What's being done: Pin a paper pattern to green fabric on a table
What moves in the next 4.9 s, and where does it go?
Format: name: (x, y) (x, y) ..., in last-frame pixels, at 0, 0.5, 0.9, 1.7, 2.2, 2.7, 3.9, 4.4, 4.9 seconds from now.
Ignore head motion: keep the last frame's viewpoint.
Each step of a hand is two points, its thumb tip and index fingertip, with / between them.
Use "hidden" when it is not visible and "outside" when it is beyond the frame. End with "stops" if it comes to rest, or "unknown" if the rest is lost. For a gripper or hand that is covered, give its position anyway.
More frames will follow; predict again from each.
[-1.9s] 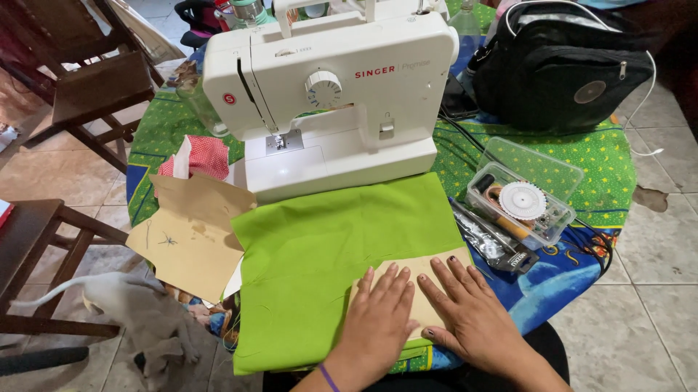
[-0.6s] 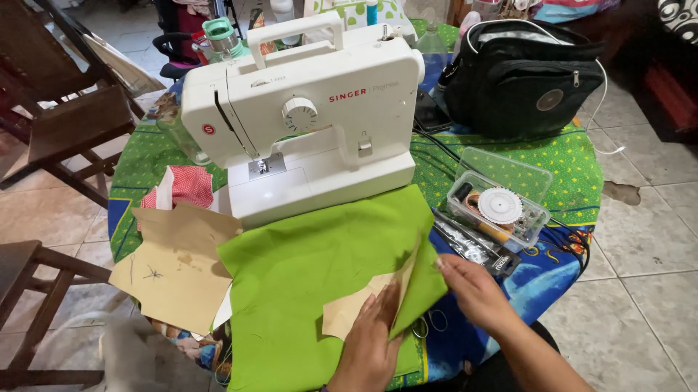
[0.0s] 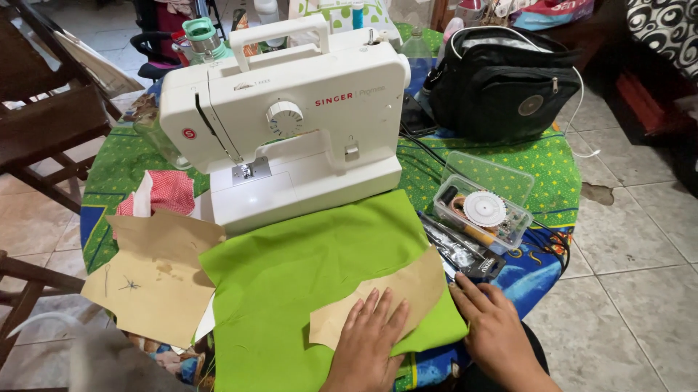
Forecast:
white round pin wheel: (484, 208) (484, 208) (484, 208) (484, 208) (484, 208) (471, 208) (483, 220) (483, 229) (453, 237)
left hand: (404, 357)/(406, 303) (421, 364)/(412, 312) (420, 363)/(410, 311) (410, 337)/(409, 299) (412, 343)/(418, 301) stops
right hand: (462, 317)/(448, 286) (465, 301)/(459, 285) (411, 317)/(411, 291) (411, 322)/(410, 289) (457, 272)/(456, 265) (500, 212)/(512, 208) (518, 220)/(500, 221) (540, 233)/(495, 226) (414, 244)/(412, 235)

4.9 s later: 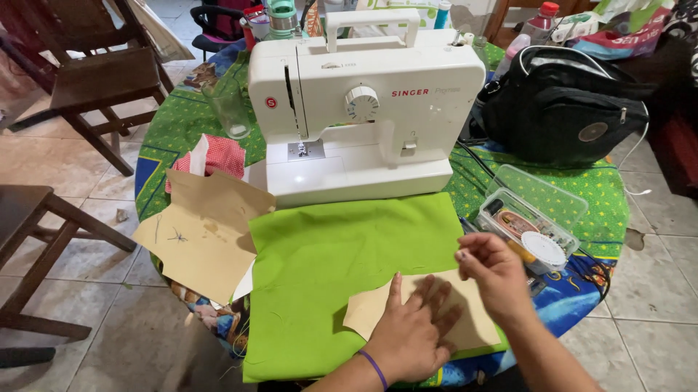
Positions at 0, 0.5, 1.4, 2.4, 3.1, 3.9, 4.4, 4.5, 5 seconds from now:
green fabric: (363, 272) (363, 272) (363, 272) (351, 268) (344, 262) (343, 268) stops
dark-headed sewing pin: (461, 255) (440, 267) hidden hidden hidden hidden hidden hidden (442, 315)
left hand: (454, 349)/(461, 308) (426, 359)/(420, 303) (372, 385)/(374, 324) (293, 357)/(300, 366) (313, 353)/(308, 348) (302, 284)/(302, 269) (406, 328)/(408, 321) (404, 334)/(407, 321) (415, 351)/(420, 307)
right hand: (465, 252)/(465, 244) (440, 263)/(443, 261) (378, 283)/(362, 282) (349, 296)/(337, 293) (333, 282)/(330, 285) (385, 265)/(383, 258) (397, 253)/(392, 253) (401, 254)/(394, 252) (444, 313)/(438, 310)

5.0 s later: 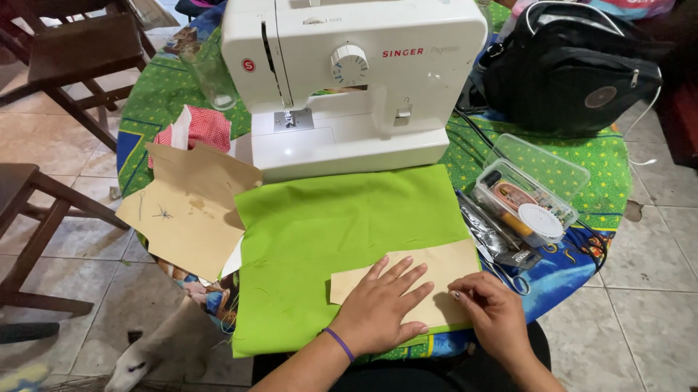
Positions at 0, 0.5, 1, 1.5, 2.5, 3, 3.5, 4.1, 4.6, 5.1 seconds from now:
dark-headed sewing pin: (454, 293) (445, 285) (445, 284) (445, 284) (447, 281) (445, 282) (443, 283) stops
left hand: (427, 330)/(431, 285) (429, 327)/(432, 285) (429, 329)/(438, 299) (430, 331)/(438, 300) (431, 331)/(430, 296) (429, 332)/(430, 297) (429, 330)/(429, 296) (427, 330)/(425, 290) (427, 327)/(426, 291) (430, 325)/(435, 293)
right hand: (456, 291)/(450, 288) (459, 301)/(444, 287) (452, 294)/(446, 283) (452, 286)/(443, 282) (458, 286)/(455, 290) (458, 289)/(450, 293) (453, 288)/(445, 290) (452, 287)/(447, 291) (445, 284)/(441, 287) (443, 298)/(445, 284)

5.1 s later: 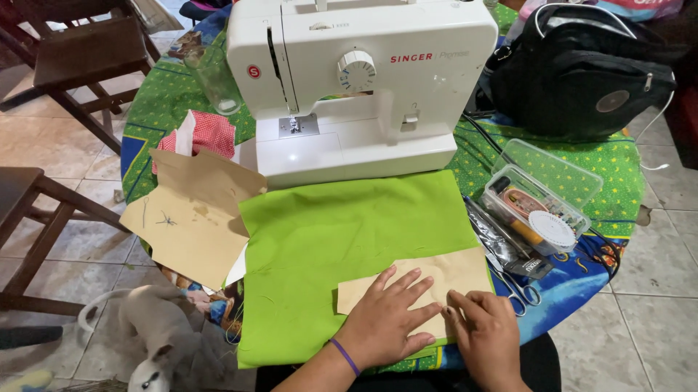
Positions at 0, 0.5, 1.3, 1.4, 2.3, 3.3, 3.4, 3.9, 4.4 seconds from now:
white round pin wheel: (552, 229) (552, 229) (552, 229) (552, 229) (538, 228) (536, 242) (536, 241) (558, 219) (554, 217)
left hand: (434, 340)/(440, 306) (435, 337)/(441, 304) (464, 312)/(476, 276) (465, 318)/(475, 276) stops
right hand: (448, 310)/(450, 296) (449, 309)/(448, 292) (469, 336)/(466, 324) (503, 307)/(499, 299) (564, 245)/(558, 238) (566, 255)/(559, 255) (564, 257)/(557, 254) (580, 242)/(570, 237) (599, 270)/(583, 247)

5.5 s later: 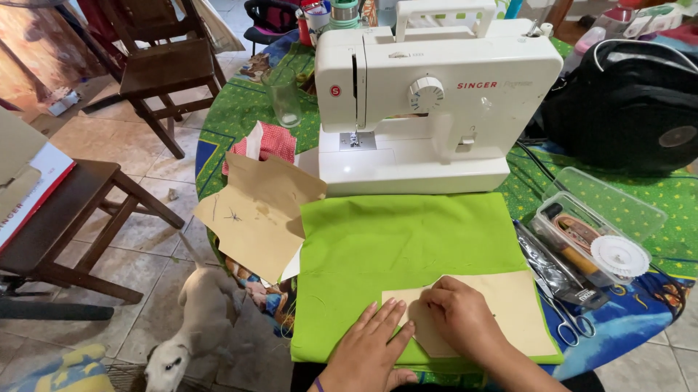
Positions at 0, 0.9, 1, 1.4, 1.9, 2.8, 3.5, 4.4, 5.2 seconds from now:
left hand: (419, 378)/(413, 323) (416, 370)/(413, 323) (416, 370)/(413, 323) (416, 364)/(413, 318) (417, 364)/(409, 320) (414, 366)/(413, 318) (417, 363)/(413, 316) (421, 358)/(411, 310) (405, 349)/(417, 324)
right hand: (431, 302)/(422, 300) (432, 302)/(425, 301) (434, 304)/(427, 305) (435, 299)/(424, 301) (433, 299)/(431, 305) (434, 304)/(430, 309) (427, 306)/(422, 308) (433, 308)/(424, 299) (465, 325)/(467, 291)

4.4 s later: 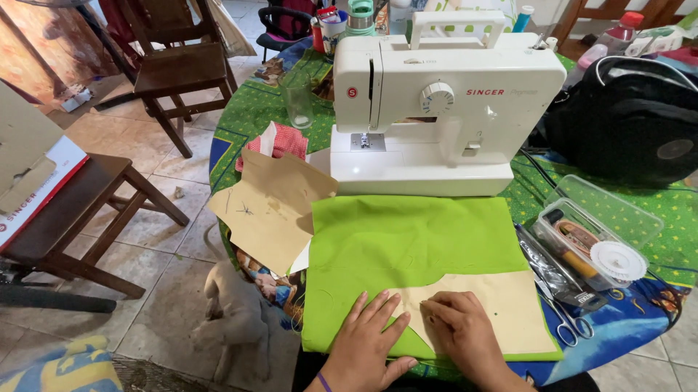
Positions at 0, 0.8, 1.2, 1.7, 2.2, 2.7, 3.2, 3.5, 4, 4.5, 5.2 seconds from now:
green fabric: (412, 267) (412, 267) (412, 267) (411, 258) (407, 262) (407, 264) (410, 265) (410, 266) (412, 266) (412, 261) (415, 240)
small beige paper pattern: (479, 311) (479, 311) (479, 311) (479, 294) (480, 302) (474, 305) (481, 307) (483, 308) (486, 307) (496, 305) (503, 302)
small sewing pin: (424, 308) (427, 297) (427, 297) (427, 297) (427, 297) (418, 298) (428, 294) (434, 292) (435, 292) (441, 287) (452, 278)
left hand: (417, 361)/(409, 314) (402, 352)/(415, 328) (392, 353)/(408, 331) (391, 302)/(433, 287) (389, 322)/(416, 304) (397, 315)/(408, 306) (407, 310)/(411, 301) (410, 307)/(413, 299) (412, 305)/(416, 297) (421, 290)/(424, 287) (432, 268)/(430, 277)
right hand: (431, 313)/(423, 304) (462, 331)/(465, 297) (484, 380)/(516, 318) (511, 327)/(501, 316) (448, 342)/(447, 312) (421, 296)/(417, 302) (429, 296)/(428, 297) (432, 294)/(434, 298) (432, 293)/(434, 298) (436, 287)/(440, 292) (446, 278)/(445, 279)

